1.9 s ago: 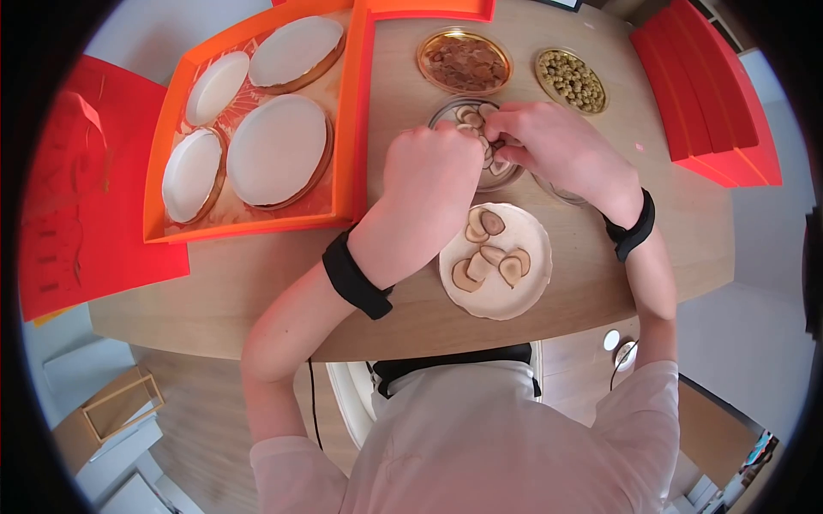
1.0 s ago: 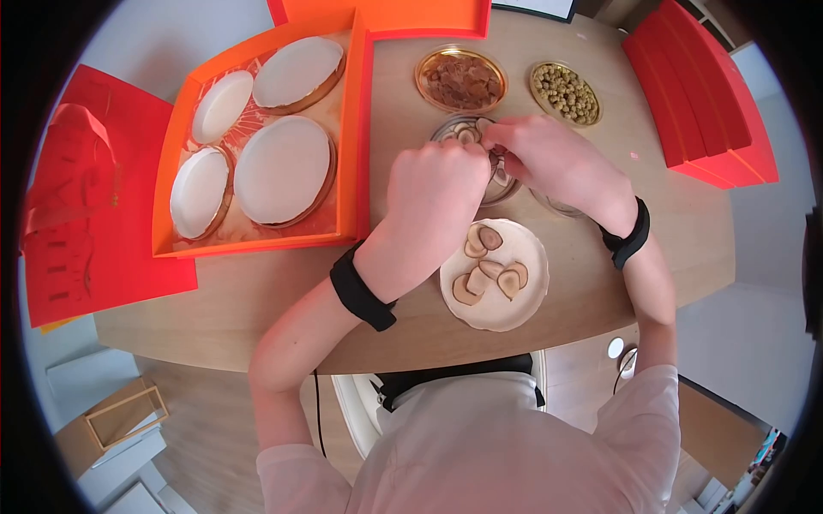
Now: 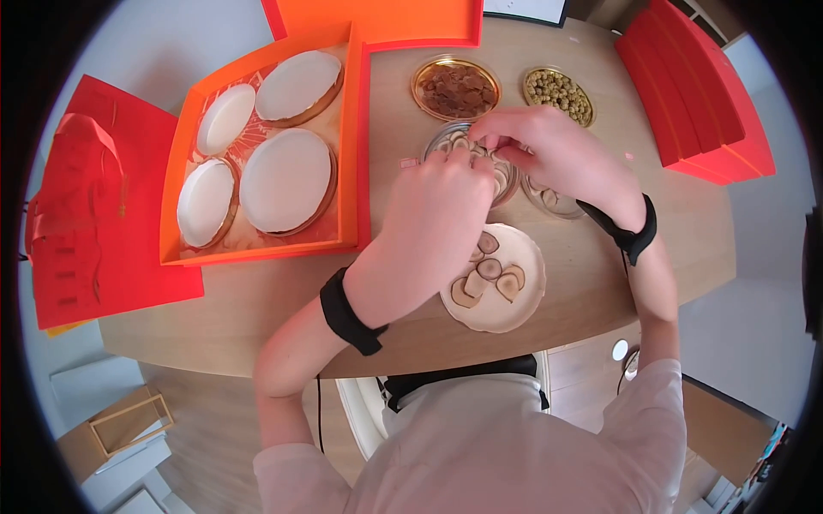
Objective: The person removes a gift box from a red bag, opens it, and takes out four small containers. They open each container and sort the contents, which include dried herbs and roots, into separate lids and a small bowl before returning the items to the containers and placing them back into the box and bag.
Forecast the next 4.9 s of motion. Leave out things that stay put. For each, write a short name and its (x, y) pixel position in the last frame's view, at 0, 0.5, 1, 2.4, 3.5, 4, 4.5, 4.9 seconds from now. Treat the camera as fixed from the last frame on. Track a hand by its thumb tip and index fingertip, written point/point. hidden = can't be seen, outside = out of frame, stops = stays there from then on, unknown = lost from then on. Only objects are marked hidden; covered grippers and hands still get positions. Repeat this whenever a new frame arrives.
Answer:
dried root slice: hidden hidden (497, 156) (487, 286) (487, 286) hidden hidden hidden
dried root slice: hidden hidden hidden hidden hidden hidden (496, 179) (502, 198)
left hand: (460, 196)/(471, 173) (455, 190)/(453, 179) (453, 192)/(450, 176) (495, 186)/(475, 181) (455, 196)/(460, 191) (519, 283)/(511, 270) (465, 187)/(461, 171) (456, 187)/(459, 176)
right hand: (508, 151)/(479, 139) (513, 274)/(491, 274) (496, 169)/(488, 147) (521, 181)/(530, 170) (500, 177)/(492, 154) (504, 177)/(494, 156) (503, 174)/(507, 165) (509, 196)/(519, 182)

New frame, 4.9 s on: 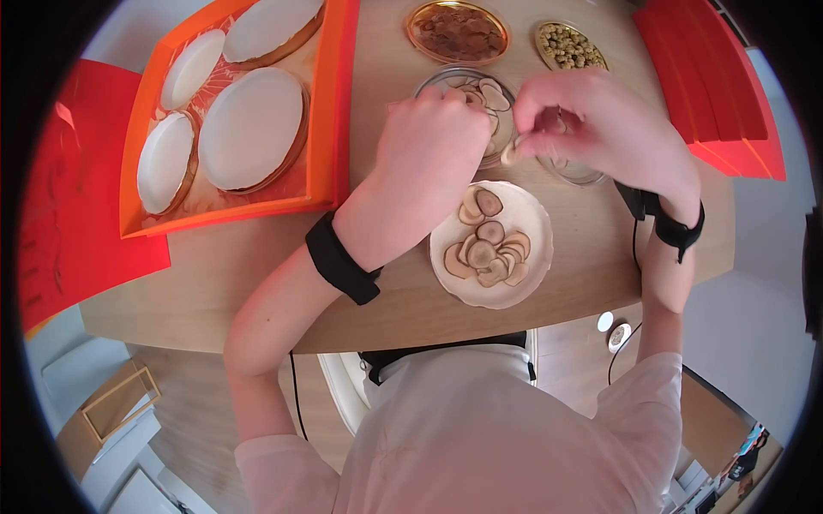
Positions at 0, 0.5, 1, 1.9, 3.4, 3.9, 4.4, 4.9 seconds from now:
dried root slice: (511, 152) (494, 279) (494, 279) (494, 279) hidden hidden hidden hidden
left hand: (455, 135)/(458, 124) (480, 157)/(479, 148) (487, 141)/(469, 120) (458, 144)/(456, 136) (517, 175)/(505, 161) (470, 154)/(461, 132) (461, 147)/(455, 130) (463, 142)/(469, 128)
right hand: (522, 149)/(535, 134) (528, 112)/(526, 84) (496, 119)/(497, 93) (512, 209)/(507, 185) (508, 121)/(513, 109) (520, 254)/(516, 228) (501, 118)/(489, 81) (494, 121)/(481, 92)

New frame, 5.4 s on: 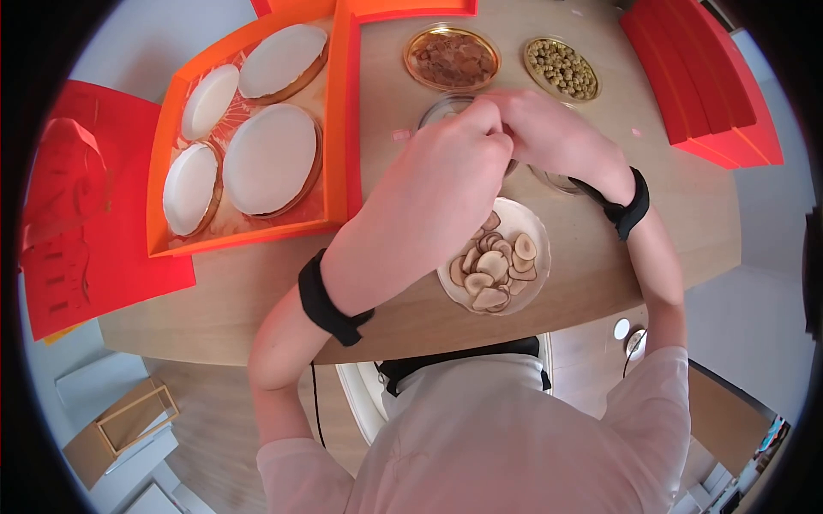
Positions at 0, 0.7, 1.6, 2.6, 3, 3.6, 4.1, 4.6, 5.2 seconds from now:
left hand: (491, 167)/(491, 165) (481, 146)/(472, 124) (474, 175)/(472, 154) (473, 162)/(470, 153) (521, 213)/(512, 199) (461, 173)/(450, 155) (455, 171)/(445, 152) (455, 167)/(452, 156) (487, 170)/(472, 158)
right hand: (485, 147)/(484, 130) (536, 122)/(532, 113) (502, 161)/(502, 141) (532, 193)/(530, 174) (544, 130)/(535, 108) (489, 154)/(487, 138) (496, 154)/(494, 142) (502, 168)/(497, 148) (485, 153)/(485, 139)

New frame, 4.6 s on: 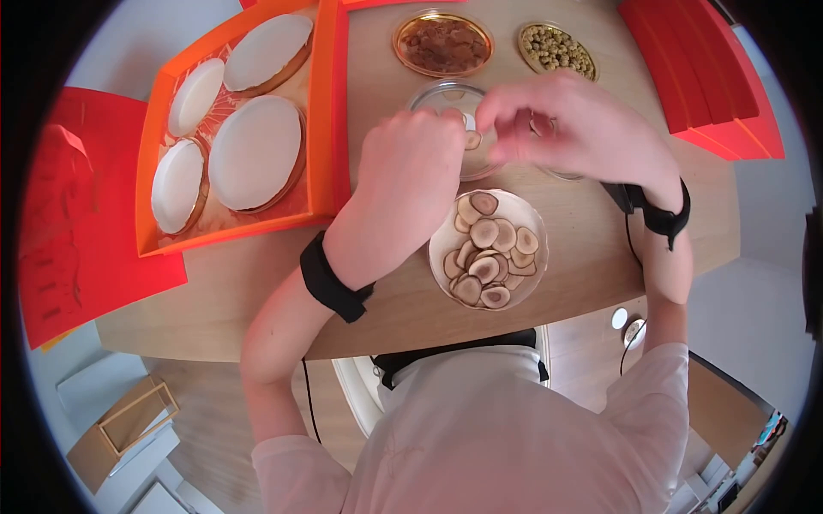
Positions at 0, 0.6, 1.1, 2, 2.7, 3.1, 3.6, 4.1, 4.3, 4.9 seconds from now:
dried root slice: hidden hidden hidden (477, 142) (488, 146) (500, 240) (494, 266) stops
left hand: (447, 154)/(443, 143) (479, 157)/(464, 145) (432, 167)/(438, 155) (438, 156)/(436, 141) (451, 152)/(441, 144) (463, 159)/(452, 150) (472, 140)/(459, 134) (486, 151)/(464, 144) (446, 144)/(434, 134) (440, 161)/(429, 152)
right hand: (495, 155)/(490, 134) (479, 139)/(478, 126) (486, 149)/(481, 133) (492, 143)/(474, 113) (492, 147)/(494, 135) (508, 238)/(498, 212) (513, 124)/(501, 102) (498, 141)/(510, 131) (496, 146)/(511, 135) (530, 211)/(535, 193)

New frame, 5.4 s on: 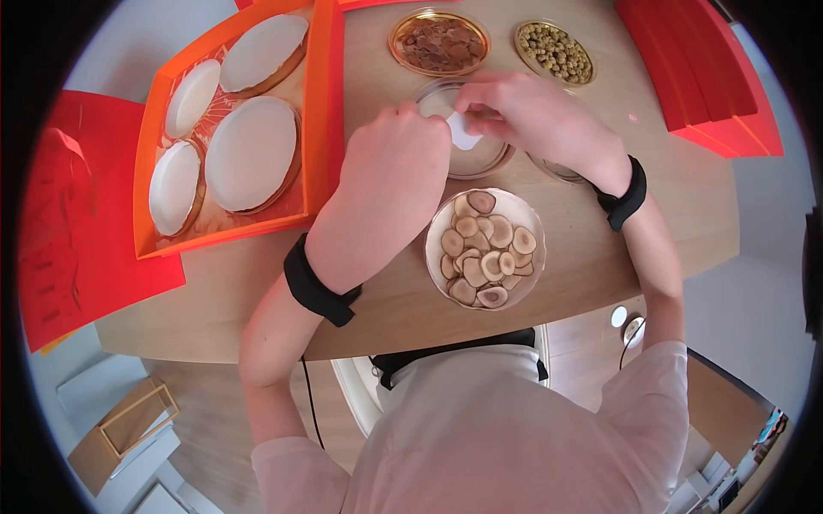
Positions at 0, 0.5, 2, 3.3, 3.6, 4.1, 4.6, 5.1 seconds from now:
clear round container with gold rim: (463, 127) (463, 127) (462, 136) (496, 264) (486, 270) (484, 270) (483, 264) (482, 262)
small white paper bowl: (485, 249) (485, 249) (485, 249) (485, 249) (485, 249) (486, 279) (485, 266) (486, 266)
left hand: (416, 153)/(417, 149) (416, 151)/(406, 150) (417, 121)/(405, 99) (445, 281)/(459, 279) (440, 291)/(457, 267) (427, 306)/(450, 267) (424, 296)/(434, 276) (419, 295)/(416, 288)
right hand: (477, 126)/(476, 115) (483, 122)/(481, 112) (509, 148)/(505, 125) (515, 334)/(464, 198) (497, 331)/(445, 218) (497, 323)/(448, 229) (493, 315)/(444, 228) (494, 311)/(437, 227)

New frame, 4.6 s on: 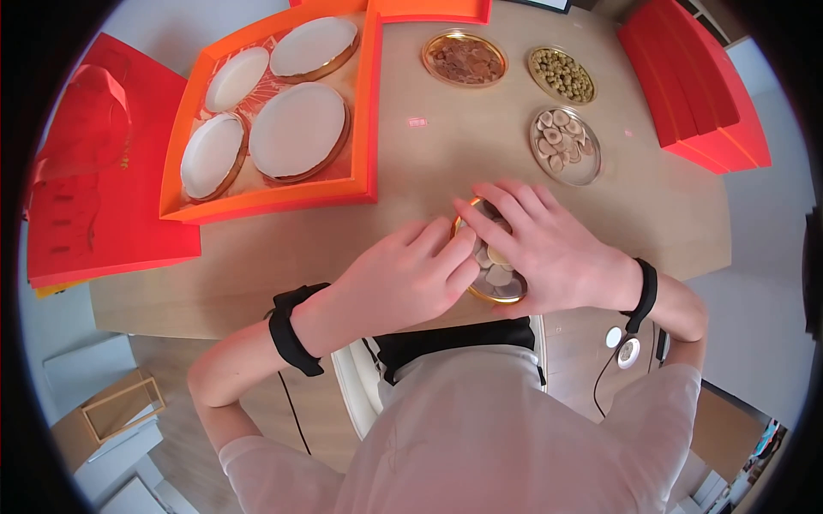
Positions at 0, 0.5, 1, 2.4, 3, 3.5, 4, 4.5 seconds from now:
clear round container with gold rim: (494, 249) (492, 247) (486, 228) (208, 71) (212, 78) (217, 82) (221, 84) (205, 84)
small white paper bowl: (492, 261) (490, 255) (483, 237) (208, 82) (209, 88) (206, 89) (203, 91) (199, 92)
left hand: (440, 273)/(452, 252) (436, 271)/(435, 262) (428, 265)/(438, 231) (246, 220)/(249, 178) (250, 222)/(252, 177) (258, 228)/(255, 174) (262, 230)/(258, 173) (228, 174)/(191, 126)
right hand: (502, 296)/(465, 207) (502, 294)/(458, 207) (497, 278)/(446, 185) (214, 97)/(198, 41) (216, 110)/(199, 53) (211, 115)/(210, 58) (199, 94)/(210, 73) (197, 88)/(224, 57)

